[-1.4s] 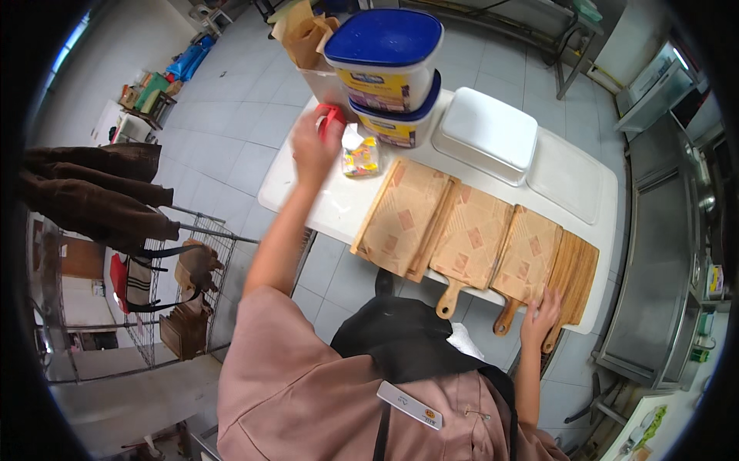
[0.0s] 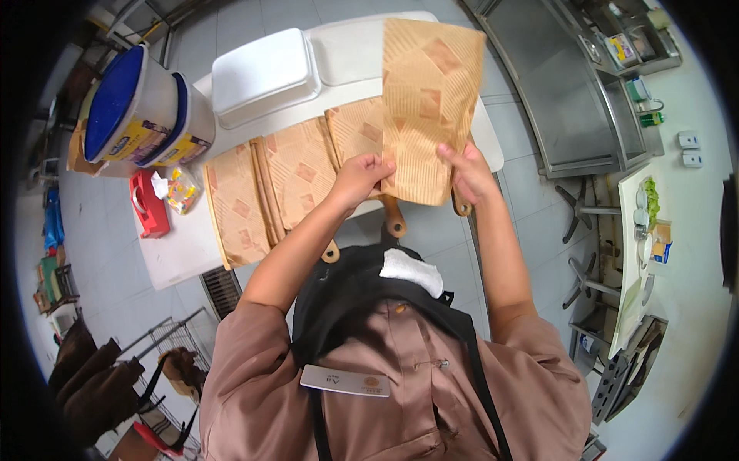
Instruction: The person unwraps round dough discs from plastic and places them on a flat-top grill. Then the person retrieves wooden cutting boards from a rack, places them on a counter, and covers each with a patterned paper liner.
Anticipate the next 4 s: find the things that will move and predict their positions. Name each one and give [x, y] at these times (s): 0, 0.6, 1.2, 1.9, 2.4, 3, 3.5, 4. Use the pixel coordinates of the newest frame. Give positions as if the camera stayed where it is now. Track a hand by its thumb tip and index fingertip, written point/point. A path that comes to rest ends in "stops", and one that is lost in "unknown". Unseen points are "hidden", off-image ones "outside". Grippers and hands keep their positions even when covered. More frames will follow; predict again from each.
patterned brown paper liner: [430, 109] [452, 130] [449, 122] [444, 130] [446, 130] [446, 127] [445, 129] [440, 137]
left hand: [392, 158]/[389, 162] [417, 158]/[419, 161] [426, 159]/[422, 164] [428, 173]/[416, 171] [440, 180]/[436, 162] [447, 189]/[440, 169] [435, 207]/[429, 182] [378, 259]/[377, 248]
right hand: [445, 143]/[440, 135] [478, 154]/[475, 156] [472, 150]/[474, 157] [468, 155]/[477, 141] [437, 161]/[438, 136] [440, 156]/[440, 132] [449, 157]/[449, 135] [500, 270]/[502, 265]

